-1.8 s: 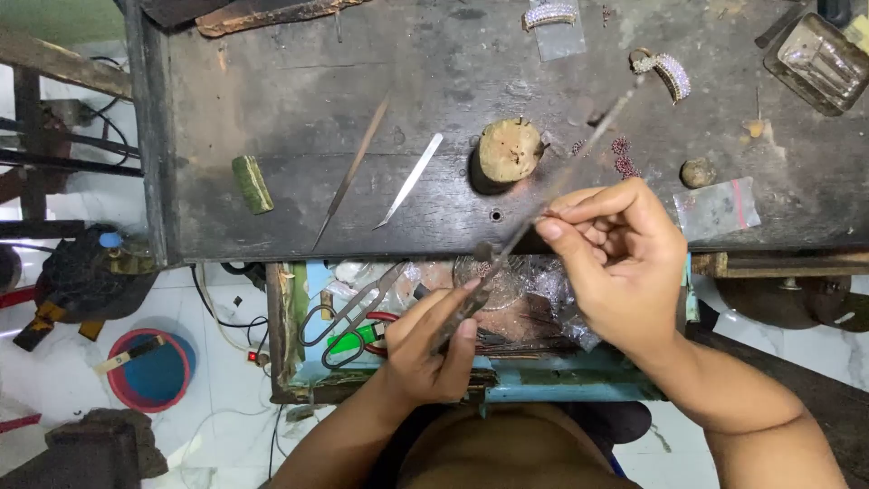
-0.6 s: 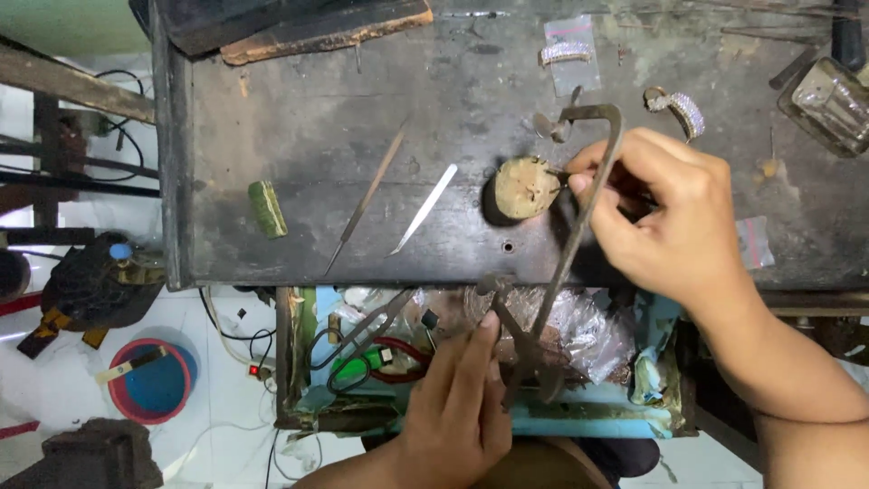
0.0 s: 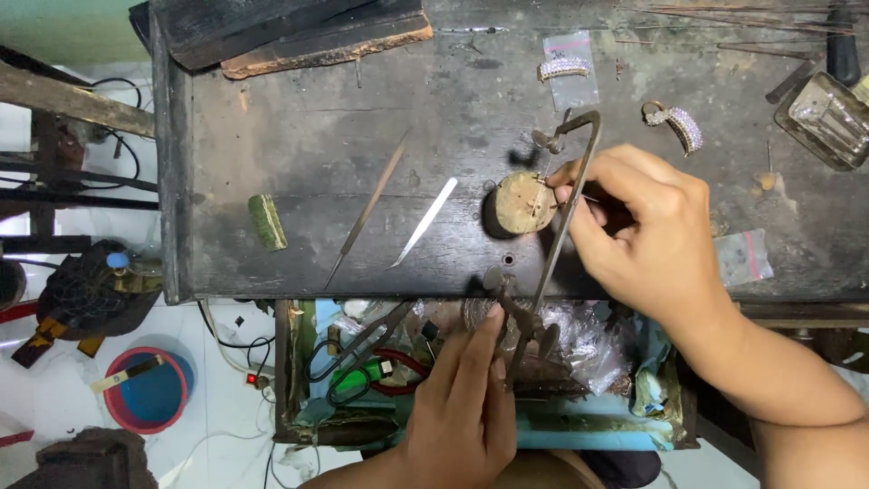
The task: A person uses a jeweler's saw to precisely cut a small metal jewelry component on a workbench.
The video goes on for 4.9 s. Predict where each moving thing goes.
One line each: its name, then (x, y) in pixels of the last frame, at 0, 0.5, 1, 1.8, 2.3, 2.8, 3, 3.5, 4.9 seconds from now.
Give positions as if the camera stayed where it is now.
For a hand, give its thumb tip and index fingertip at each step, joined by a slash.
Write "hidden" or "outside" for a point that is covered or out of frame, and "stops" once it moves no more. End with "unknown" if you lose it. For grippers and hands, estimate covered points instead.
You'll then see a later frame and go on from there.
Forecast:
jeweler's saw: (557, 255) (557, 247) (551, 252) (530, 251) (547, 229) (555, 226) (554, 227) (560, 214) (553, 214)
small metal jewelry piece: (549, 185) (546, 184) (546, 187) (558, 206) stops
left hand: (503, 375)/(497, 316) (505, 368)/(501, 306) (491, 372)/(493, 313) (477, 379)/(485, 328) (497, 340)/(506, 289) (499, 336)/(509, 282) (498, 335)/(513, 279) (501, 324)/(515, 271) (506, 334)/(512, 278)
right hand: (573, 184)/(566, 191) (570, 183)/(561, 193) (571, 185)/(560, 193) (579, 210)/(569, 205) (572, 213)/(564, 214) stops

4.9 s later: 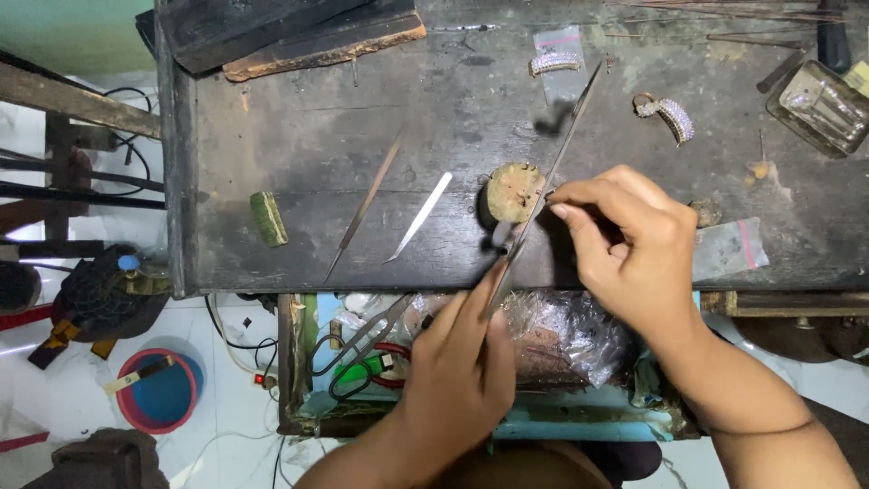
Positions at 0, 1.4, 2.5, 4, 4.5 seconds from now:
jeweler's saw: (542, 201) (544, 201) (535, 227) (425, 236) (395, 239)
small metal jewelry piece: (546, 197) (547, 197) (548, 198) (570, 187) (545, 193)
left hand: (498, 319)/(503, 265) (497, 325)/(502, 271) (491, 340)/(494, 288) (432, 333)/(429, 299) (422, 331)/(408, 291)
right hand: (559, 198)/(553, 201) (565, 199)/(555, 204) (566, 198)/(554, 205) (599, 191)/(589, 189) (553, 204)/(554, 189)

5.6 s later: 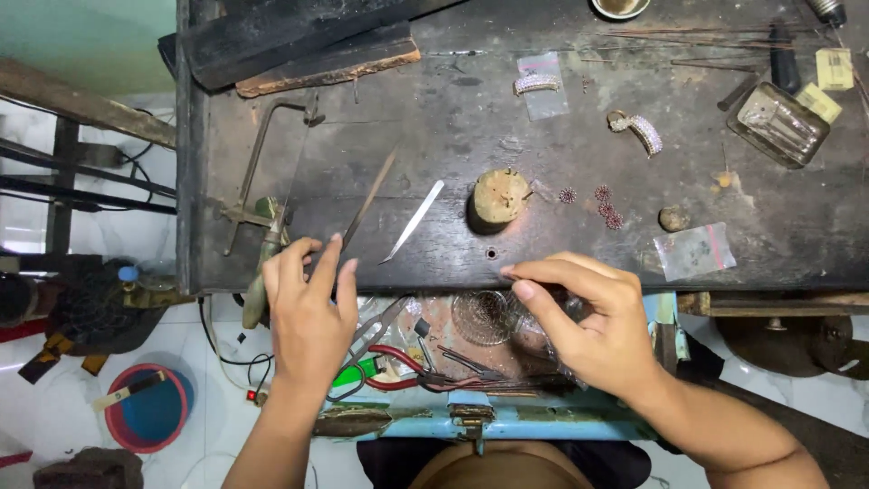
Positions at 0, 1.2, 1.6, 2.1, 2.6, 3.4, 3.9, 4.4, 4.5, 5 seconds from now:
jeweler's saw: (247, 193) (247, 193) (247, 193) (247, 193) (247, 193) (247, 193) (249, 194) (437, 237) (466, 246) (547, 235)
flat metal file: (360, 216) (500, 244) (512, 218) (503, 241) (509, 192) (376, 225) (360, 231) stops
small metal jewelry piece: (506, 277) (530, 197) (531, 195) (532, 196) (531, 197) (544, 230) (544, 179) (519, 177) stops
left hand: (349, 260)/(339, 244) (473, 298)/(484, 260) (495, 260)/(501, 228) (487, 280)/(497, 244) (491, 244)/(496, 207) (379, 262)/(369, 232) (271, 290)/(264, 260) (445, 366)/(443, 320) (461, 358)/(462, 322) (474, 333)/(479, 289)
right hand: (515, 282)/(504, 277) (543, 196)/(536, 200) (543, 195)/(538, 198) (544, 195)/(538, 198) (542, 196)/(537, 199) (560, 226)/(549, 235) (556, 181)/(552, 181) (537, 178)/(541, 187) (536, 179)/(571, 210) (538, 180)/(525, 179)

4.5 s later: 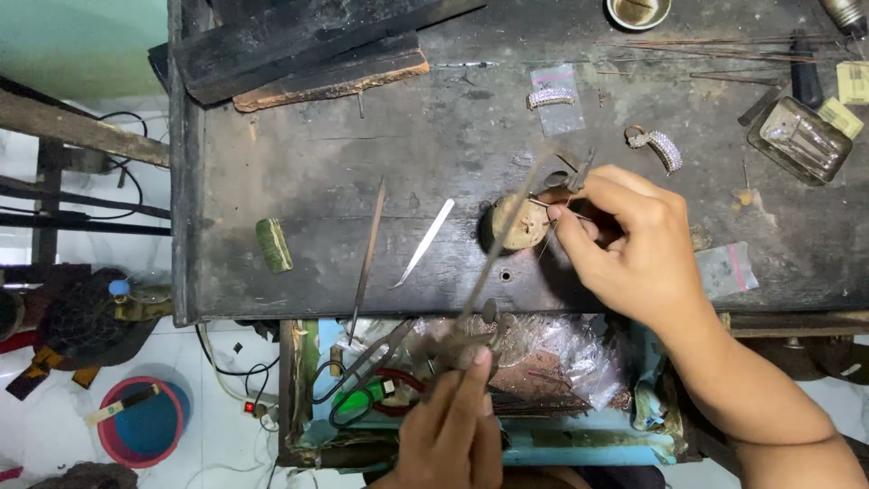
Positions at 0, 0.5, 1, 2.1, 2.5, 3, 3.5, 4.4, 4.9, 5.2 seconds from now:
jeweler's saw: (485, 274) (572, 262) (549, 258) (526, 260) (534, 242) (539, 242) (543, 240) (532, 268) (538, 252) (538, 254)
small metal jewelry piece: (542, 202) (542, 201) (541, 203) (554, 226) stops
left hand: (482, 396)/(483, 358) (496, 368)/(501, 323) (507, 382)/(502, 319) (494, 363)/(499, 313) (502, 348)/(499, 293) (506, 344)/(502, 290) (511, 349)/(505, 294) (501, 371)/(497, 317) (508, 360)/(506, 306) (503, 367)/(498, 312)
right hand: (561, 205)/(600, 240) (563, 207)/(549, 206) (572, 206)/(556, 209) (570, 231)/(560, 228) stops

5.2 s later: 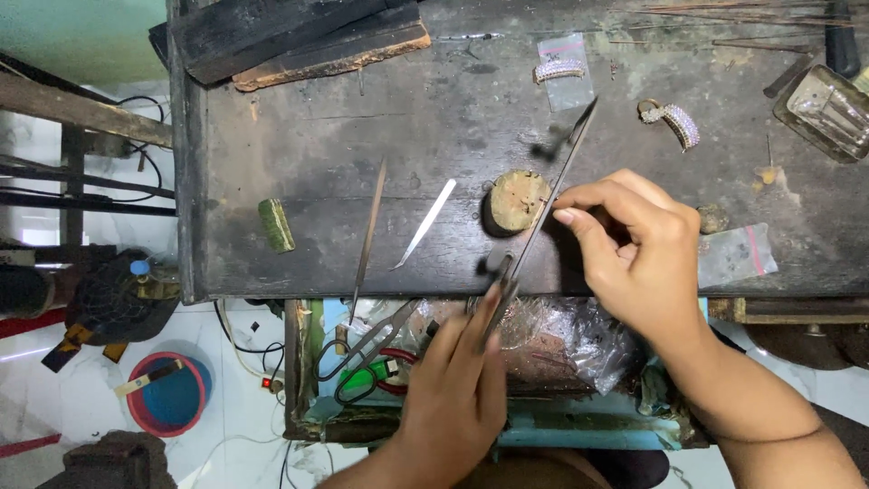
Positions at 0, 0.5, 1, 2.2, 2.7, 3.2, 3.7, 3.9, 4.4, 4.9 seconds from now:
jeweler's saw: (532, 234) (533, 226) (532, 226) (527, 240) (541, 217) (547, 204) (543, 206) (519, 251) (529, 219) (508, 264)
left hand: (498, 349)/(494, 294) (503, 346)/(502, 284) (502, 339)/(508, 285) (498, 354)/(494, 298) (505, 333)/(504, 274) (509, 307)/(510, 261) (505, 322)/(503, 339) (494, 364)/(493, 308) (501, 323)/(507, 267) (490, 370)/(490, 320)

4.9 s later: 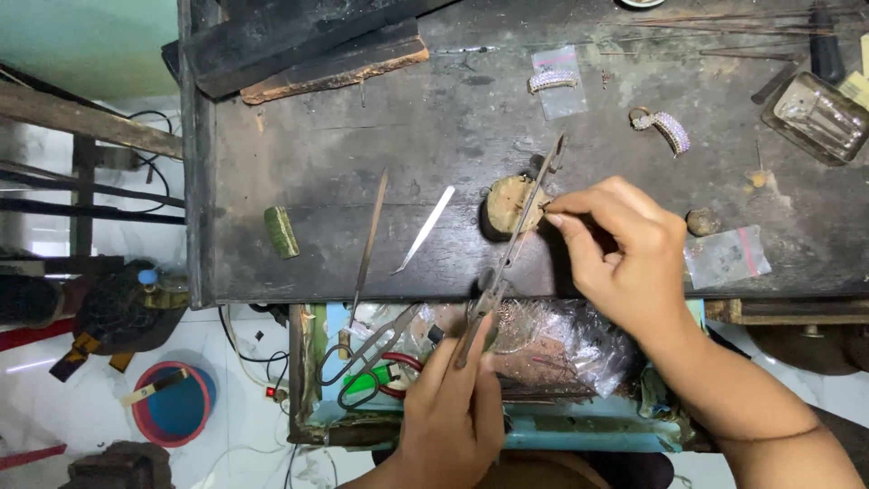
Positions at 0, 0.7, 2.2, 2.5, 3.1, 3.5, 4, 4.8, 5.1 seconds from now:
jeweler's saw: (506, 264) (392, 249) (543, 255) (544, 251) (542, 248) (549, 223) (514, 241) (539, 215) (541, 221)
small metal jewelry piece: (543, 209) (569, 210) (536, 182) (534, 182) (535, 185) (533, 181) (546, 205) stops
left hand: (490, 367)/(490, 318) (424, 342)/(410, 309) (496, 369)/(488, 314) (496, 366)/(490, 308) (496, 362)/(495, 305) (499, 346)/(499, 285) (487, 344)/(492, 297) (500, 324)/(498, 271) (497, 328)/(499, 275)
right hand: (555, 207)/(553, 212) (590, 212)/(584, 215) (569, 191)/(553, 188) (567, 192)/(552, 195) (568, 193)/(551, 194) (566, 188)/(552, 193) (562, 208)/(554, 210) stops

